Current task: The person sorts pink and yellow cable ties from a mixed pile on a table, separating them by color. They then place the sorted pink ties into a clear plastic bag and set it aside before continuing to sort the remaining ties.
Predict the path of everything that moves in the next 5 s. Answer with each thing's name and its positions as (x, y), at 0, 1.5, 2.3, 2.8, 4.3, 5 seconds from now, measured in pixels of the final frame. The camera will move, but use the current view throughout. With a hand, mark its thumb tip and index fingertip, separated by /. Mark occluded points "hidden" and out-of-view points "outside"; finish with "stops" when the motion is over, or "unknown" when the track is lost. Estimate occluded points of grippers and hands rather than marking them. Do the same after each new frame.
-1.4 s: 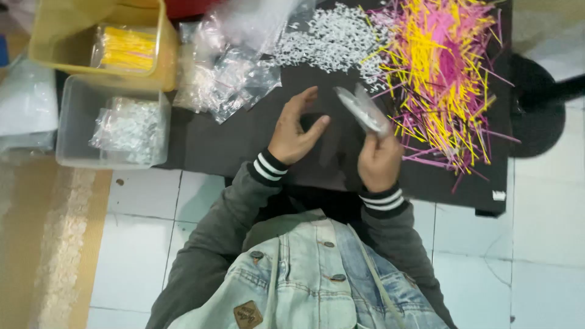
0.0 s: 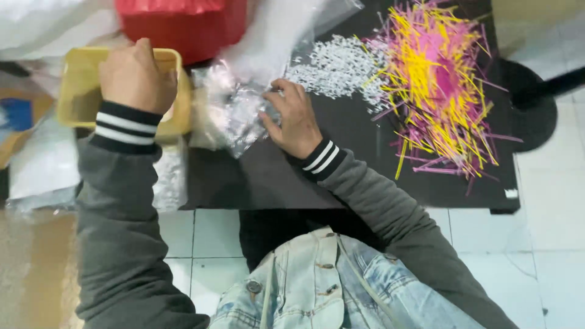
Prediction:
bundle of pink cable ties: hidden hidden (447, 69) (447, 65) (481, 35) (353, 100)
left hand: (166, 69)/(147, 62) (402, 138)/(397, 135) (401, 134)/(398, 131) (401, 132)/(399, 130) (406, 103)/(407, 88) (357, 105)/(365, 112)
right hand: (261, 112)/(264, 94) (415, 149)/(415, 146) (439, 74)/(456, 79) (437, 70)/(457, 78) (471, 49)/(468, 58) (358, 118)/(357, 120)

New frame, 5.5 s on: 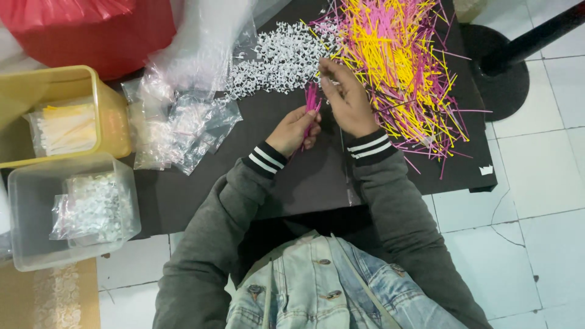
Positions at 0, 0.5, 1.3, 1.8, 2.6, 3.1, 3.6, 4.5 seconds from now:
bundle of pink cable ties: (310, 111) (302, 107) (293, 102) (305, 108) (295, 96) (306, 105) (308, 136) (299, 142)
left hand: (316, 109)/(317, 121) (308, 97)/(314, 98) (292, 82)/(300, 85) (311, 97)/(320, 97) (289, 83)/(298, 85) (312, 94)/(321, 99) (308, 123)/(302, 130) (294, 129)/(285, 135)
right hand: (323, 80)/(321, 60) (324, 83)/(318, 69) (283, 131)/(289, 84) (337, 98)/(318, 68) (321, 89)/(311, 81) (303, 115)/(298, 123) (301, 141)/(303, 154) (310, 154)/(316, 157)

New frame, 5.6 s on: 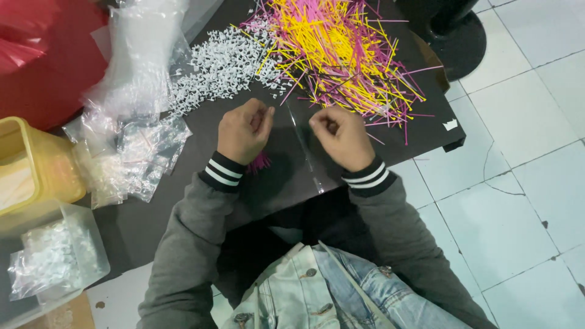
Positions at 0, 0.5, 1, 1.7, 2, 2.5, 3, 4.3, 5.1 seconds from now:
small bunch of pink cable ties: hidden (358, 46) (361, 42) (360, 31) (372, 30) (368, 4) (329, 37) (320, 75) (316, 86)
left hand: (272, 111)/(265, 115) (319, 84)/(313, 88) (310, 92)/(306, 90) (309, 93)/(307, 95) (309, 91)/(306, 93) (301, 77)/(304, 82) (299, 72)/(306, 76) (301, 76)/(307, 85) (307, 83)/(314, 82)
right hand: (313, 122)/(312, 121) (355, 62)/(359, 61) (352, 46)/(364, 47) (355, 44)/(358, 44) (362, 32)/(364, 32) outside/(367, 3) (326, 22)/(327, 29) (325, 50)/(327, 58) (315, 63)/(316, 69)

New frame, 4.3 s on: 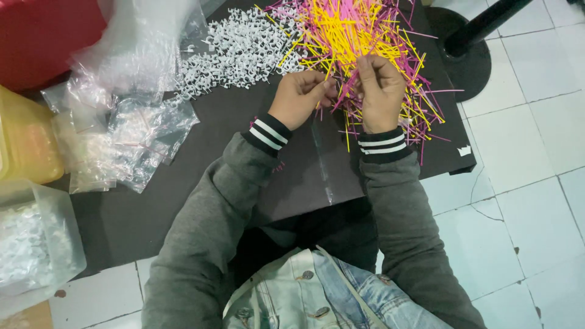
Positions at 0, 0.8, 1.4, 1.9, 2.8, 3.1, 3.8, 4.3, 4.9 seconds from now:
small bunch of pink cable ties: (350, 85) (340, 94) (352, 86) (340, 82) (342, 89) (344, 86) (317, 83) (319, 63) (343, 86)
left hand: (330, 82)/(334, 92) (331, 89)/(337, 89) (329, 84)/(333, 73) (340, 91)/(344, 86) (341, 100)/(341, 110) (339, 98)/(341, 109) (317, 72)/(328, 74) (319, 68)/(331, 73) (335, 94)/(336, 99)
right hand: (362, 60)/(361, 68) (344, 69)/(344, 76) (364, 62)/(359, 70) (342, 71)/(339, 79) (351, 69)/(346, 67) (373, 61)/(365, 61) (324, 88)/(323, 81) (313, 106)/(318, 92) (355, 76)/(352, 78)

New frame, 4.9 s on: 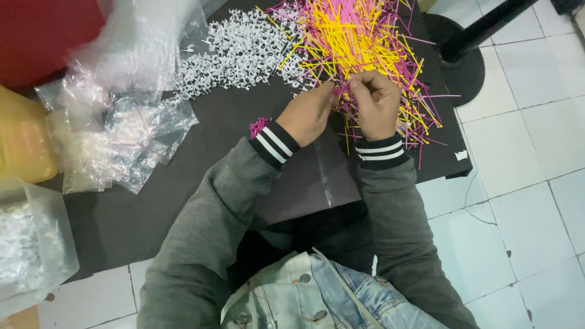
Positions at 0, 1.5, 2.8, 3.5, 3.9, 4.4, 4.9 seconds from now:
small bunch of pink cable ties: (340, 90) (329, 89) (281, 147) hidden hidden hidden hidden
left hand: (332, 98)/(333, 103) (330, 98)/(338, 107) (260, 84)/(255, 81) (268, 87)/(267, 81) (272, 93)/(272, 88) (274, 95)/(273, 91) (271, 92)/(269, 99)
right hand: (352, 80)/(350, 83) (346, 84)/(358, 49) (283, 148)/(292, 154) (300, 148)/(297, 140) (332, 111)/(331, 98) (341, 101)/(331, 98) (349, 71)/(355, 53)

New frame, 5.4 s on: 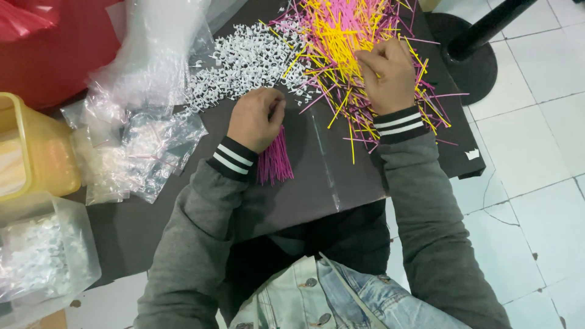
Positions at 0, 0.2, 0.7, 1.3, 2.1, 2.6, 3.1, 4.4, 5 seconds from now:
single pink cable tie: (357, 58) (306, 86) (273, 92) (272, 89) (275, 92) (276, 92) (279, 92) hidden hidden
single pink cable tie: hidden hidden hidden hidden hidden (342, 29) (341, 28) (299, 89) (301, 83)
left hand: (281, 103)/(284, 105) (292, 95)/(302, 96) (274, 86)/(289, 90) (274, 85)/(288, 93) (279, 88)/(290, 92) (278, 88)/(291, 93) (283, 88)/(294, 90) (294, 91)/(297, 81) (297, 93)/(289, 110)
right hand: (359, 57)/(356, 54) (325, 92)/(313, 84) (330, 77)/(334, 53) (328, 57)/(330, 59) (332, 55)/(335, 62) (343, 40)/(340, 42) (344, 37)/(344, 41) (300, 90)/(300, 87) (308, 81)/(307, 76)

